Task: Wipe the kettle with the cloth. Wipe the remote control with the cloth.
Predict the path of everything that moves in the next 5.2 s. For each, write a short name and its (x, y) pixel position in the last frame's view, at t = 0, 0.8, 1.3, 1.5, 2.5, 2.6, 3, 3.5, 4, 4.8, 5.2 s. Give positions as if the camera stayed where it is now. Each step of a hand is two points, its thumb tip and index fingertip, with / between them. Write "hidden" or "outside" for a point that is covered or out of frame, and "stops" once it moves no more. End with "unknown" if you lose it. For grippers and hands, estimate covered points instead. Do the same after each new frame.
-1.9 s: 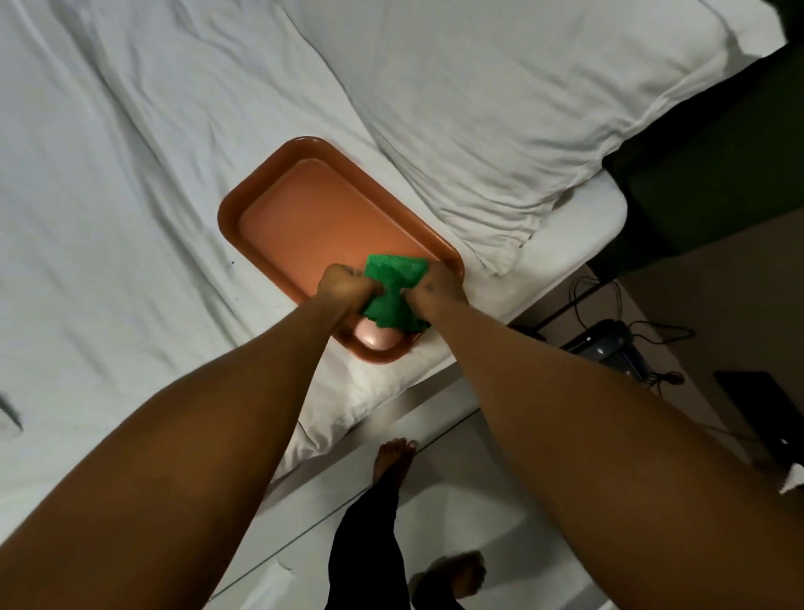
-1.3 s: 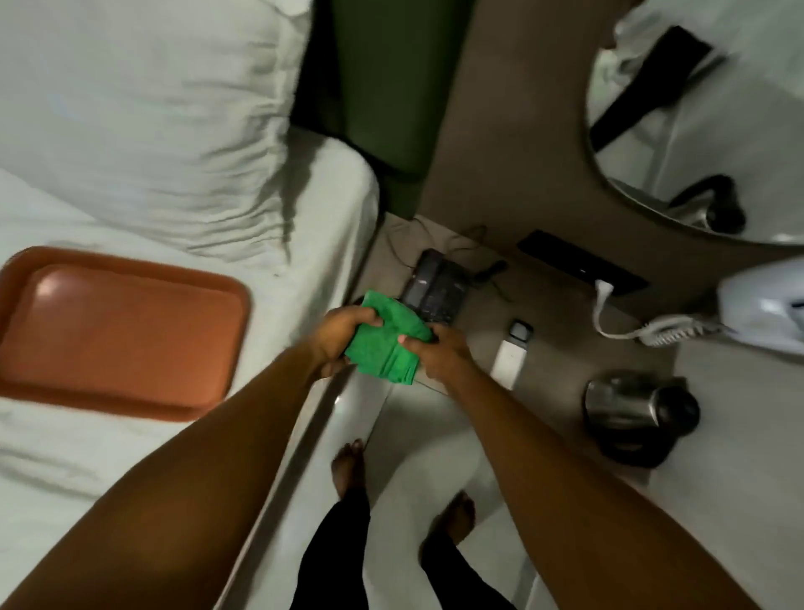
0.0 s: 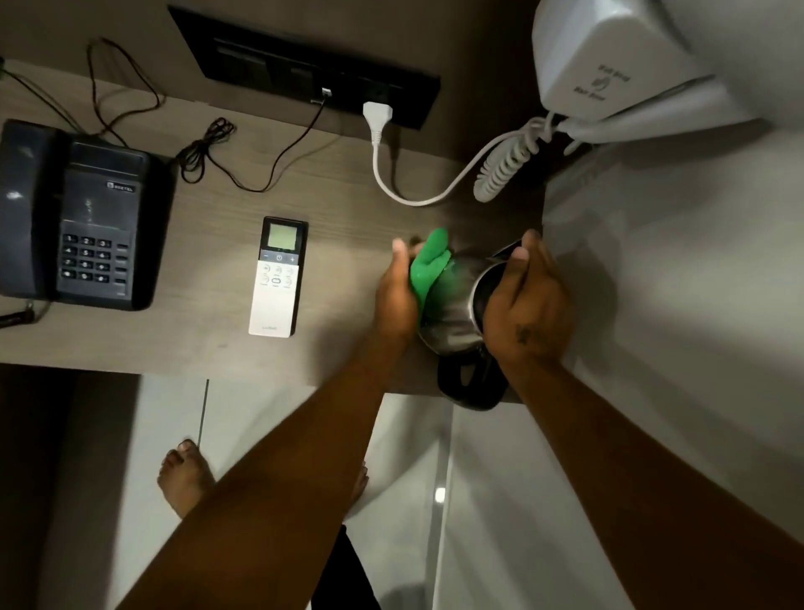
green cloth: (431, 264) (467, 258) (426, 314) (435, 283) (456, 284) (456, 317) (451, 264) (431, 317) (297, 345) (274, 249) (266, 225)
left hand: (416, 249)/(442, 260) (458, 244)/(476, 237) (410, 282)/(408, 284) (434, 247)/(442, 239) (441, 267)/(452, 248) (437, 310)/(437, 273) (431, 249)/(442, 239) (435, 330)/(407, 296) (257, 321)/(291, 311) (280, 332)/(259, 306) (285, 333)/(255, 302)
right hand: (526, 249)/(533, 234) (527, 248)/(529, 233) (532, 251)/(532, 234) (532, 250)/(532, 233) (534, 248)/(533, 232) (534, 249)/(533, 233) (537, 251)/(533, 237) (537, 250)/(540, 237) (267, 327)/(290, 322) (286, 291)/(261, 247) (292, 242)/(264, 202)

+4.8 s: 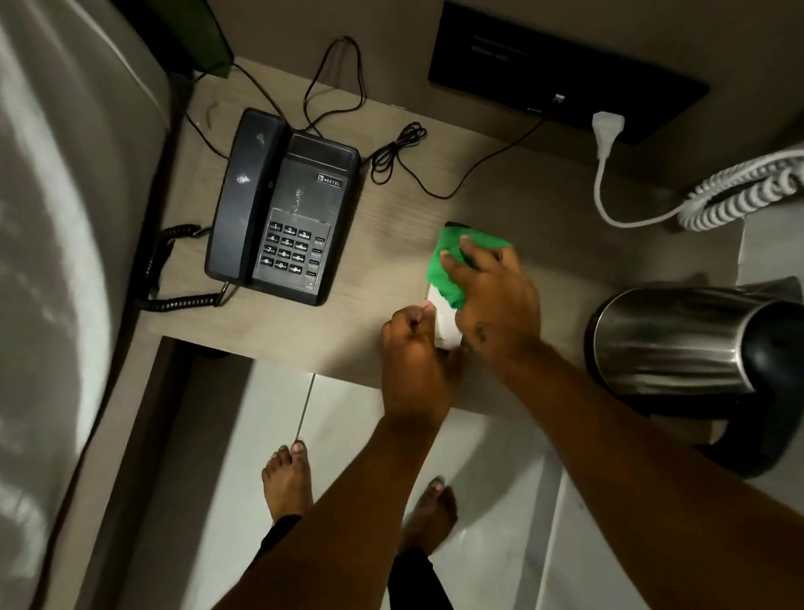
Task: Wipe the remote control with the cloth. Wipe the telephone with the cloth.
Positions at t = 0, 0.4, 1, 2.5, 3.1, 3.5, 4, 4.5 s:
green cloth: (461, 262) (456, 236) (461, 244) (296, 206) (298, 242) (319, 161) (325, 133) (318, 186)
left hand: (453, 350)/(433, 318) (458, 351)/(429, 314) (440, 351)/(445, 328) (325, 285)/(208, 235) (291, 268)/(217, 248) (311, 270)/(223, 251) (324, 286)/(218, 249) (312, 275)/(214, 250)
right hand: (464, 307)/(448, 258) (481, 256)/(458, 212) (471, 275)/(455, 234) (311, 259)/(282, 201) (286, 290)/(268, 225) (324, 223)/(291, 154) (322, 174)/(306, 117) (322, 223)/(302, 161)

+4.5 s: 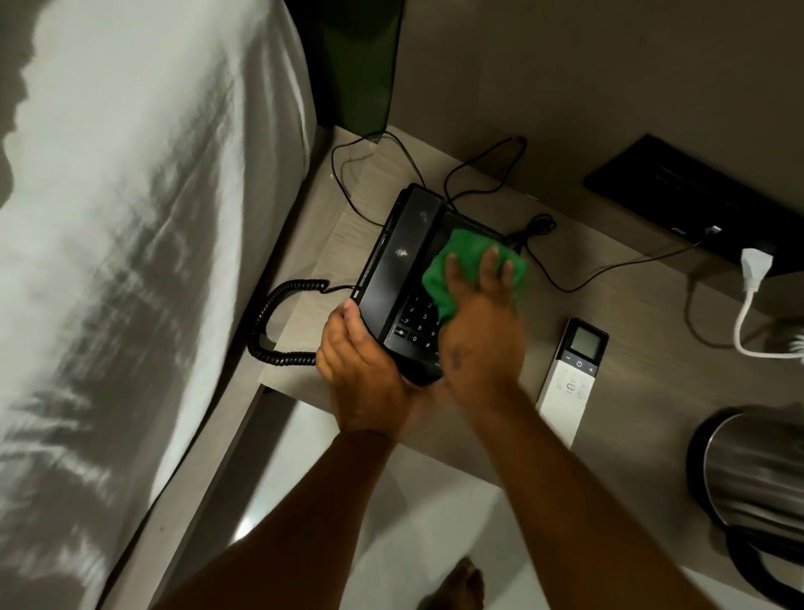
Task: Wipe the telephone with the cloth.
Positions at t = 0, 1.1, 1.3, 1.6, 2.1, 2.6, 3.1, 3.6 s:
green cloth: (470, 268) (398, 267) (419, 194) (402, 264) (418, 217) (415, 205) (482, 240) (487, 344)
left hand: (441, 351)/(343, 308) (404, 330)/(345, 310) (445, 352)/(348, 307) (416, 342)/(344, 309) (447, 362)/(346, 307) (451, 362)/(345, 307) (452, 363)/(343, 306) (460, 384)/(341, 302)
right hand: (464, 303)/(460, 241) (363, 307)/(364, 264) (416, 232)/(387, 185) (382, 304)/(364, 258) (426, 259)/(389, 205) (428, 267)/(385, 225) (491, 291)/(461, 239) (501, 373)/(481, 335)

